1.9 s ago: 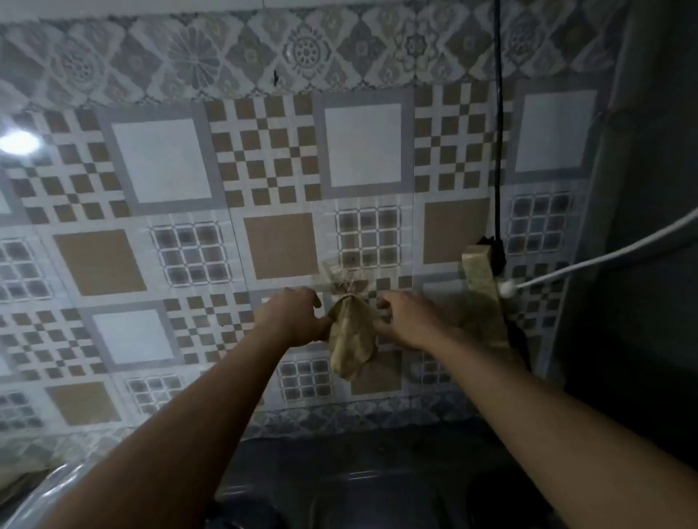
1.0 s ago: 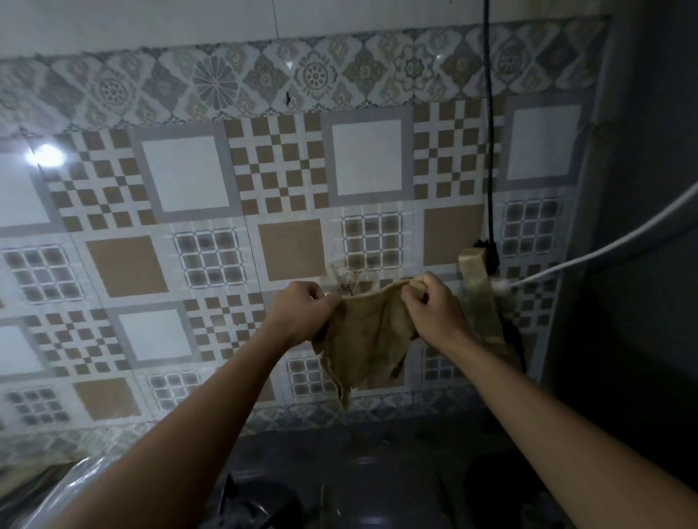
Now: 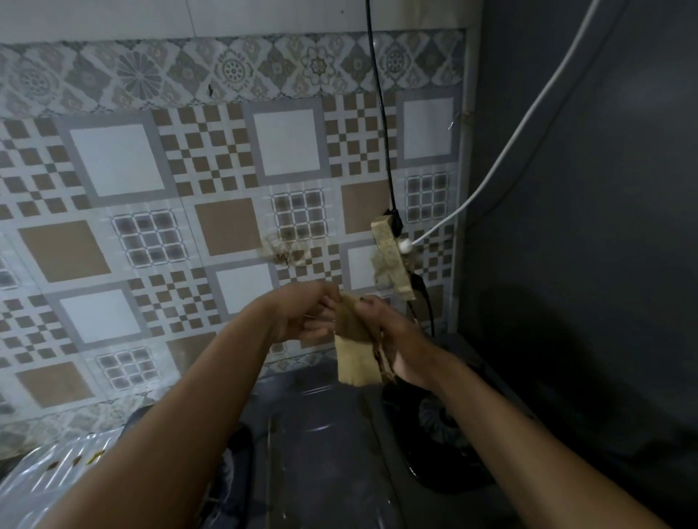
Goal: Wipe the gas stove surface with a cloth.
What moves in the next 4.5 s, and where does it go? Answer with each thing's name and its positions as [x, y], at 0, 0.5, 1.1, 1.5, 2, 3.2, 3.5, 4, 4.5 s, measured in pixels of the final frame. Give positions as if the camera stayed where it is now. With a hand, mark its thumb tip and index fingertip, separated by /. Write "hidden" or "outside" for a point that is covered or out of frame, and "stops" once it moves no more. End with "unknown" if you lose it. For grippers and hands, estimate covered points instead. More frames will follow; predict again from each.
tan cleaning cloth: [358, 342] [395, 355] [423, 348] [422, 348] [426, 349] [340, 372] [343, 383] [346, 428] [361, 493]
left hand: [338, 301]/[337, 308] [345, 311]/[338, 330] [292, 386]/[268, 365] [301, 398]/[261, 367] [299, 412]/[255, 374] [299, 415]/[260, 372] [297, 414]/[261, 372] [296, 418]/[260, 376] [304, 444]/[287, 404]
right hand: [349, 305]/[339, 308] [395, 338]/[391, 333] [420, 345]/[415, 341] [403, 333]/[429, 324] [397, 351]/[421, 335] [316, 384]/[326, 358] [317, 393]/[331, 363] [321, 442]/[341, 400] [332, 522]/[352, 454]

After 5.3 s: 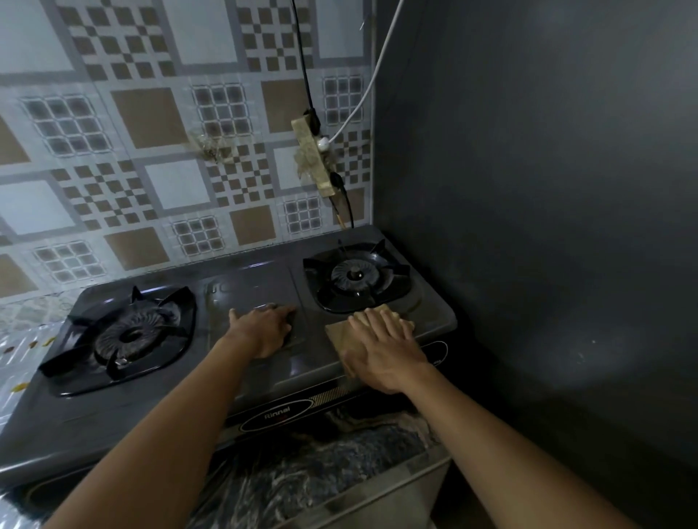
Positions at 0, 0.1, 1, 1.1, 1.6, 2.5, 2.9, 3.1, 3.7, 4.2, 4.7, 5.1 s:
tan cleaning cloth: [360, 340] [379, 332] [416, 306] [416, 312] [313, 343] [118, 411] [18, 433] [23, 426] [95, 423] [220, 359] [228, 317] [232, 291]
left hand: [288, 323]/[293, 306] [290, 325]/[293, 306] [290, 325]/[290, 303] [291, 325]/[291, 304] [219, 324]/[229, 295] outside/[14, 414] outside outside [15, 405]/[37, 381] [31, 411]/[52, 380] [25, 407]/[43, 372] [42, 354]/[46, 354]
right hand: [345, 348]/[354, 311] [366, 340]/[374, 306] [400, 318]/[407, 289] [393, 324]/[403, 293] [297, 356]/[297, 321] [95, 438]/[100, 391] outside outside [78, 453]/[71, 407] [203, 370]/[214, 331] [202, 327]/[218, 299] [200, 298]/[216, 275]

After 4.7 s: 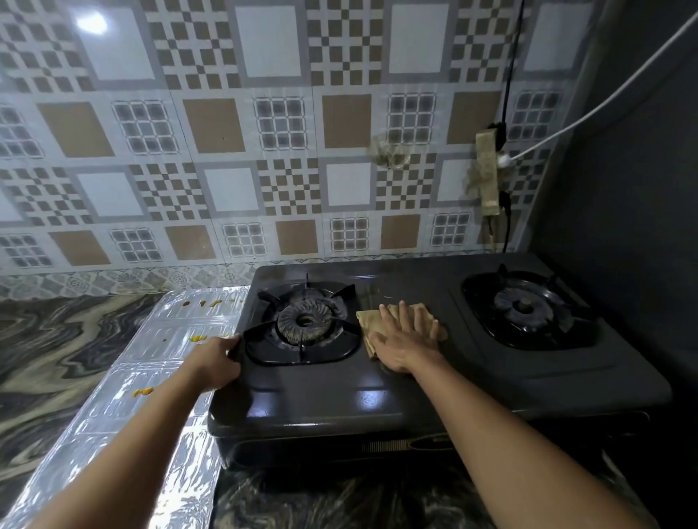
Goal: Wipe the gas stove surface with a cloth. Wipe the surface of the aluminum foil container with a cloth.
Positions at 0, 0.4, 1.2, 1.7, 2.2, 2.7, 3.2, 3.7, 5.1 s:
tan cleaning cloth: [395, 325] [393, 297] [378, 274] [364, 271] [292, 274] [250, 275] [259, 254] [267, 233] [172, 266]
left hand: [231, 367]/[238, 337] [241, 321]/[241, 321] [253, 291]/[254, 297] [254, 290]/[253, 292] [255, 291]/[248, 294] [253, 295]/[247, 295] [255, 292]/[247, 296] [238, 277]/[240, 284] [153, 237]/[147, 226]
right hand: [373, 330]/[384, 304] [366, 299]/[377, 279] [363, 267]/[377, 253] [351, 271]/[356, 252] [282, 280]/[284, 260] [243, 277]/[251, 265] [249, 241]/[249, 258] [283, 203]/[251, 225] [178, 299]/[197, 249]

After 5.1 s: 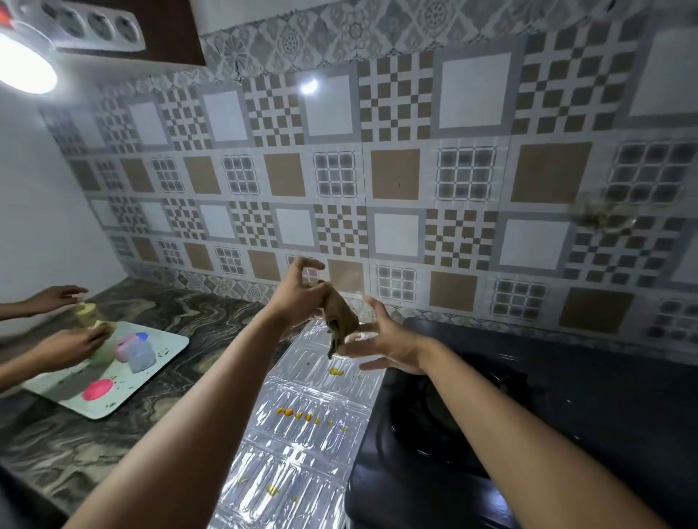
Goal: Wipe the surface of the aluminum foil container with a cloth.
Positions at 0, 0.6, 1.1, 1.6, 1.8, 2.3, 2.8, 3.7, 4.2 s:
tan cleaning cloth: [339, 316] [340, 320] [349, 331] [343, 318] [336, 301] [315, 319] [316, 325] [337, 335] [359, 344]
left hand: [329, 286]/[325, 274] [340, 285]/[341, 275] [307, 310]/[312, 308] [294, 355]/[300, 347] [291, 354]/[299, 343] [294, 356]/[298, 345] [293, 361]/[295, 338] [295, 362]/[297, 339] [298, 363]/[297, 339]
right hand: [340, 354]/[360, 298] [350, 283]/[333, 308] [354, 307]/[339, 312] [343, 297]/[337, 306] [331, 298]/[335, 301] [302, 324]/[310, 314] [300, 326]/[313, 314] [329, 337]/[338, 322] [351, 345]/[359, 329]

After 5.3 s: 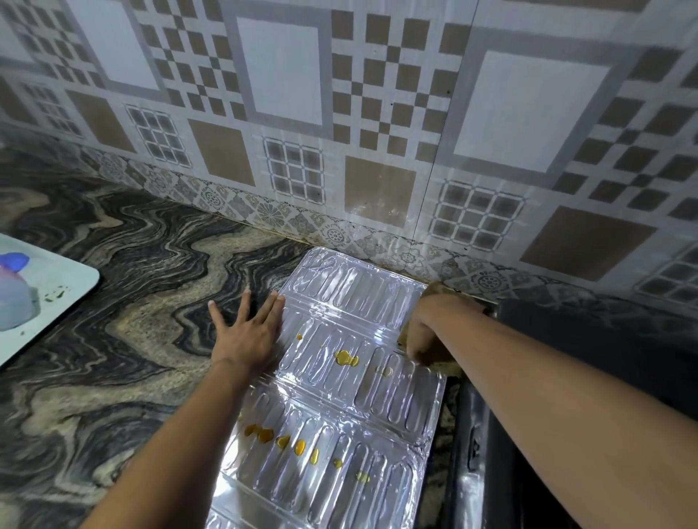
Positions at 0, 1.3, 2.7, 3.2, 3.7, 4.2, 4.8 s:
tan cleaning cloth: [436, 330] [299, 366] [341, 359] [379, 370] [398, 405] [412, 412] [281, 430]
left hand: [286, 330]/[282, 292] [245, 372]/[247, 337] [245, 374]/[245, 338] [243, 375]/[245, 337] [240, 375]/[246, 337] [243, 378]/[248, 338] [182, 474]/[192, 428]
right hand: [428, 351]/[437, 337] [261, 347]/[275, 331] [306, 353]/[325, 318] [346, 361]/[365, 324] [370, 380]/[392, 332] [396, 391]/[399, 348] [239, 382]/[260, 365]

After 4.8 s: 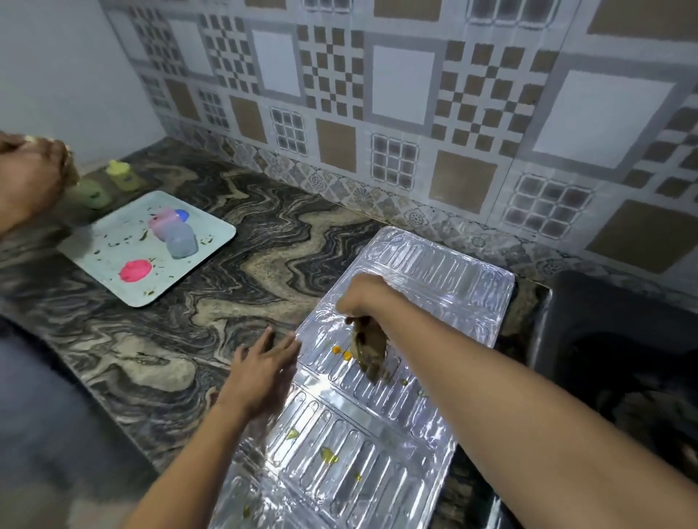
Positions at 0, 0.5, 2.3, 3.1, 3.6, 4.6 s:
tan cleaning cloth: [369, 345] [338, 336] [448, 416] [398, 405] [247, 437] [256, 425]
left hand: [296, 363]/[301, 338] [295, 363]/[300, 335] [285, 363]/[293, 332] [291, 371]/[297, 332] [230, 435]/[239, 403] [224, 436]/[232, 396]
right hand: [344, 304]/[356, 299] [303, 335]/[323, 306] [418, 400]/[446, 361] [391, 396]/[405, 394] [255, 399]/[269, 386] [235, 414]/[268, 370]

